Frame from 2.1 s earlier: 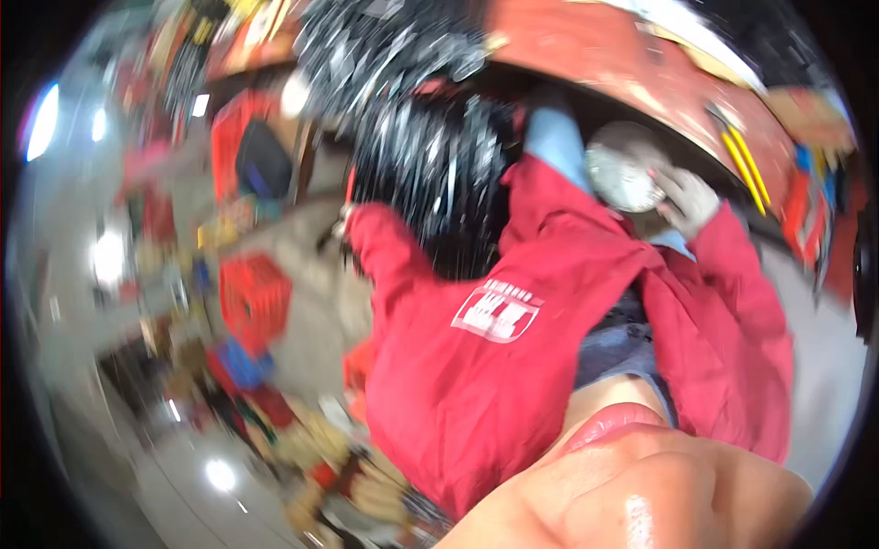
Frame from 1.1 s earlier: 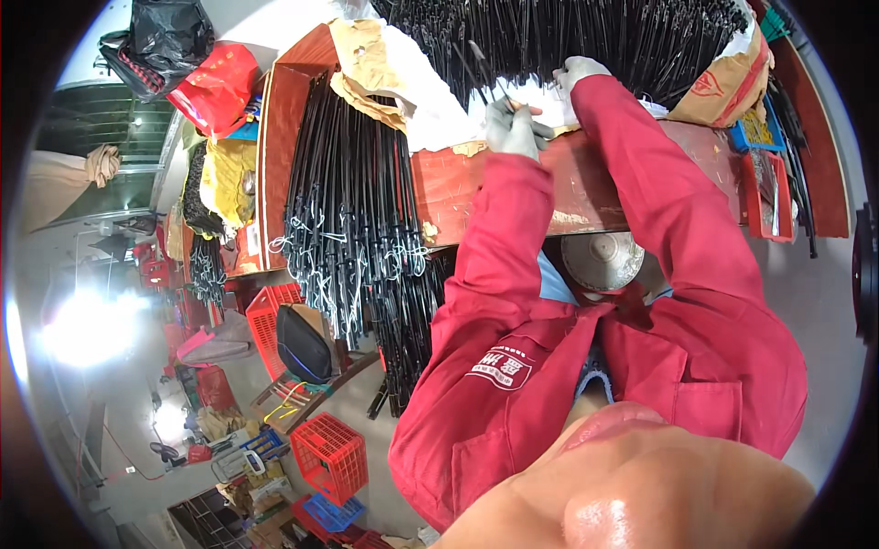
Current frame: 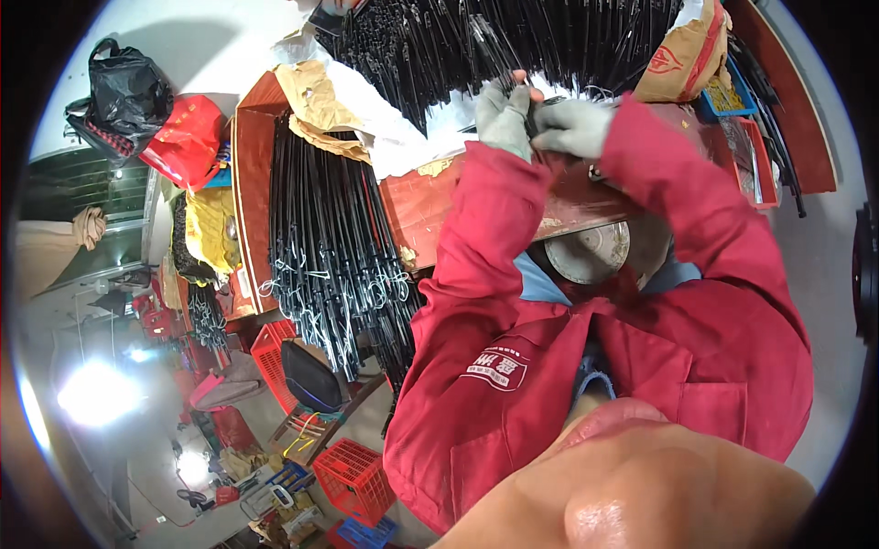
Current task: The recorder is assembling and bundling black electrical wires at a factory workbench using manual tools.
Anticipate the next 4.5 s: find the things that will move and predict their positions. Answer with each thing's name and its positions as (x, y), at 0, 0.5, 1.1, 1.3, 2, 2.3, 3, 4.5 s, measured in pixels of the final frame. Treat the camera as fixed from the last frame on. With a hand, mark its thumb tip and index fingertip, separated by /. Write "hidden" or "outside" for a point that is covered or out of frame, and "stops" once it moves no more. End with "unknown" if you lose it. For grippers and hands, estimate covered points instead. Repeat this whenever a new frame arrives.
bunch of black umbrella ribs: (505, 69) (532, 127) (484, 126) (473, 128) (493, 164) (505, 153) (556, 216) (584, 227)
left hand: (520, 87)/(515, 77) (540, 161)/(542, 152) (505, 146)/(510, 144) (497, 149)/(500, 145) (519, 185)/(520, 179) (513, 208)/(519, 199) (558, 248)/(565, 243) (602, 258)/(607, 241)
right hand: (539, 144)/(543, 140) outside (502, 76)/(514, 74) (511, 89)/(520, 87) (550, 134)/(550, 120) (505, 127)/(497, 144) (617, 157)/(607, 153) (597, 211)/(584, 216)

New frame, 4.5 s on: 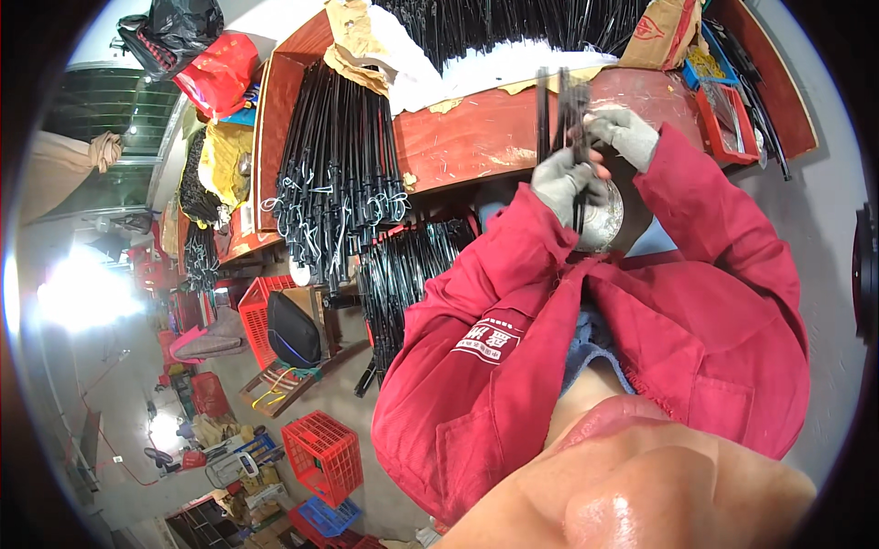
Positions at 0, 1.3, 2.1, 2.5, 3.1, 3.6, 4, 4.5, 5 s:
bunch of black umbrella ribs: (571, 137) (587, 190) (578, 151) (580, 145) (590, 153) stops
left hand: (589, 166)/(594, 157) (589, 148)/(589, 138) (580, 132)/(582, 124) (583, 126)/(586, 117) (591, 132)/(594, 123) (580, 131)/(592, 124) stops
right hand: (582, 120)/(572, 130) (600, 221)/(597, 203) (718, 113)/(717, 104) (629, 125)/(616, 113) (620, 126)/(613, 115) (612, 125)/(598, 113) (610, 131)/(594, 113) (612, 130)/(599, 118) (622, 118)/(612, 110)

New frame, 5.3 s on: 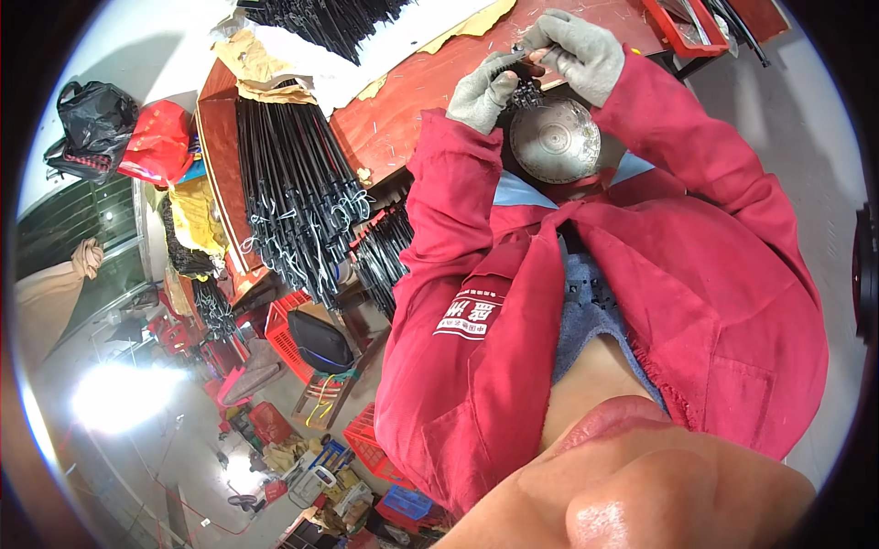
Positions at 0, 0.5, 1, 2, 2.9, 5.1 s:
bunch of black umbrella ribs: (526, 88) (533, 83) (544, 155) (555, 161) (554, 160) (504, 52)
thin metal binding wire: (529, 56) (541, 54) (532, 167) (568, 206) (569, 211) hidden
left hand: (510, 76)/(529, 58) (536, 70)/(543, 57) (549, 132)/(557, 122) (551, 156)/(567, 137) (544, 160)/(565, 138) (336, 201)/(344, 182)
right hand: (546, 57)/(533, 47) (565, 42)/(551, 37) (684, 8)/(684, 9) (556, 86)/(544, 79) (536, 84)/(530, 75) (484, 41)/(475, 32)

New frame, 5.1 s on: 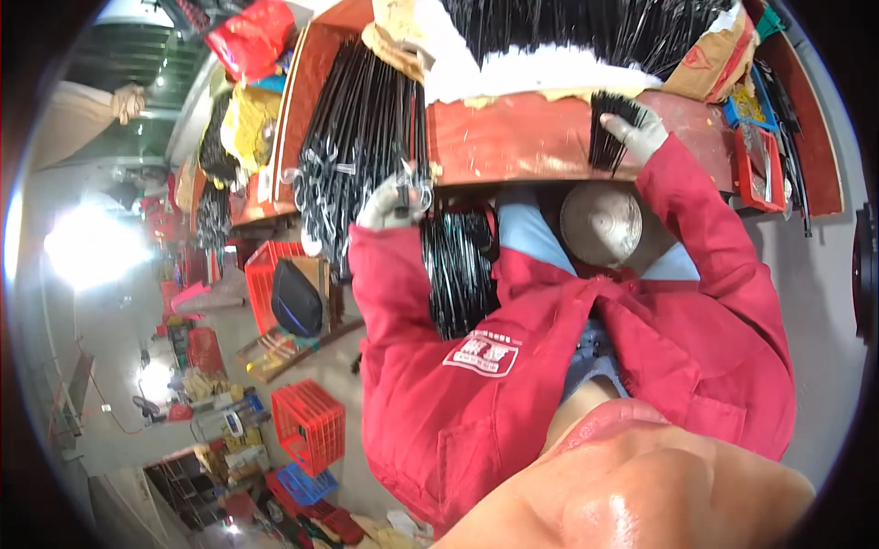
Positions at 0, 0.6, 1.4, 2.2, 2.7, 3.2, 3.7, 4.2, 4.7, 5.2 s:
bunch of black umbrella ribs: (610, 130) (611, 131) (598, 132) (602, 127) (603, 132) (600, 137) (611, 130) (609, 138) (593, 128) (589, 122)
black umbrella shaft: (408, 158) (431, 122) (559, 60) (571, 58) (579, 63) (571, 67) (603, 65) (585, 69) (532, 34) (492, 12)
thin metal binding wire: hidden hidden hidden hidden (570, 154) (556, 142) hidden hidden hidden hidden
left hand: (398, 181)/(412, 168) (436, 134)/(441, 108) (576, 93)/(556, 61) (582, 96)/(578, 68) (576, 105)/(586, 85) (569, 103)/(588, 95) (574, 88)/(583, 76) (632, 144)/(596, 99) (615, 143)/(598, 104) (609, 114)/(579, 77)
right hand: (599, 114)/(594, 102) (604, 124)/(598, 106) (592, 124)/(585, 109) (596, 118)/(595, 104) (599, 127)/(603, 114) (597, 131)/(603, 116) (607, 131)/(598, 111) (618, 151)/(617, 135) (603, 136)/(604, 125) (583, 149)/(592, 121)

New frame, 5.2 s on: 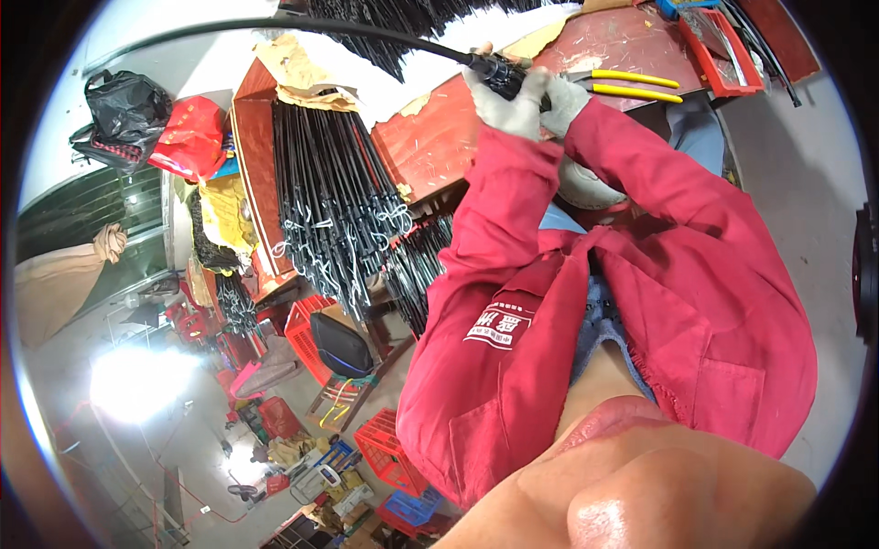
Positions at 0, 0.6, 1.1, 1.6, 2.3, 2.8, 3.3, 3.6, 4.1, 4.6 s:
bunch of black umbrella ribs: (519, 85) (520, 107) (527, 111) (534, 119) (494, 105) (502, 117) (499, 118) (505, 122) (507, 121) (509, 113)
black umbrella shaft: (364, 32) (415, 21) (421, 18) (422, 36) (417, 26) (396, 56) (356, 56) (347, 54) (332, 50) (315, 52)
yellow-handled pliers: (618, 85) (618, 85) (618, 85) (618, 85) (594, 84) (550, 111) (581, 136) (582, 138) (596, 154) (603, 150)
thin metal binding wire: hidden (550, 88) (523, 80) (519, 86) hidden hidden hidden hidden hidden hidden
left hand: (532, 71)/(483, 49) (533, 87)/(493, 50) (482, 55)/(493, 40) (494, 63)/(506, 43) (517, 93)/(494, 74) (440, 86)/(467, 75) (504, 95)/(494, 87) (475, 89)/(497, 88) (490, 96)/(493, 90) (505, 98)/(498, 86)
right hand: (529, 112)/(525, 80) (550, 89)/(545, 78) (530, 79)/(519, 63) (528, 86)/(515, 67) (626, 91)/(620, 69) (585, 124)/(565, 89) (622, 180)/(592, 124) (627, 160)/(599, 124) (620, 176)/(592, 143) (613, 166)/(590, 129)

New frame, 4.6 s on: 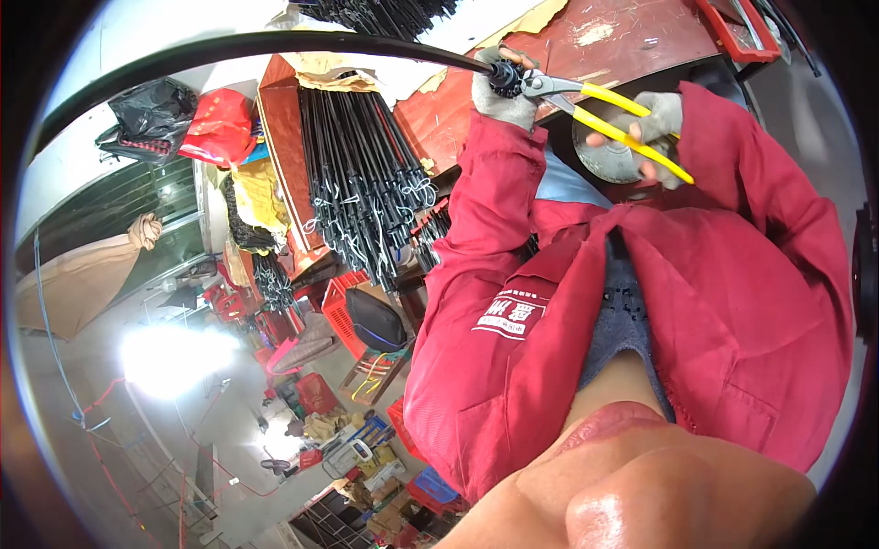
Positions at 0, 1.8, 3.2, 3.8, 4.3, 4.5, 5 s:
bunch of black umbrella ribs: (515, 84) (553, 59) (567, 139) (567, 173) (581, 179) (563, 166) (548, 121)
black umbrella shaft: (323, 41) (414, 165) (549, 114) (559, 159) (571, 174) (555, 163) (533, 108)
yellow-handled pliers: (602, 111) (598, 61) stops
left hand: (510, 69)/(502, 58) (522, 86)/(485, 71) (559, 118)/(532, 98) (573, 170)/(547, 146) (581, 181)/(561, 157) (563, 169)/(540, 146) (544, 122)/(514, 103)
right hand: (625, 132)/(601, 96) (591, 53)/(572, 62) (594, 149)/(576, 113) (511, 315)/(484, 280) (634, 342)/(603, 324) (649, 356)/(602, 351) (576, 136)/(563, 110)

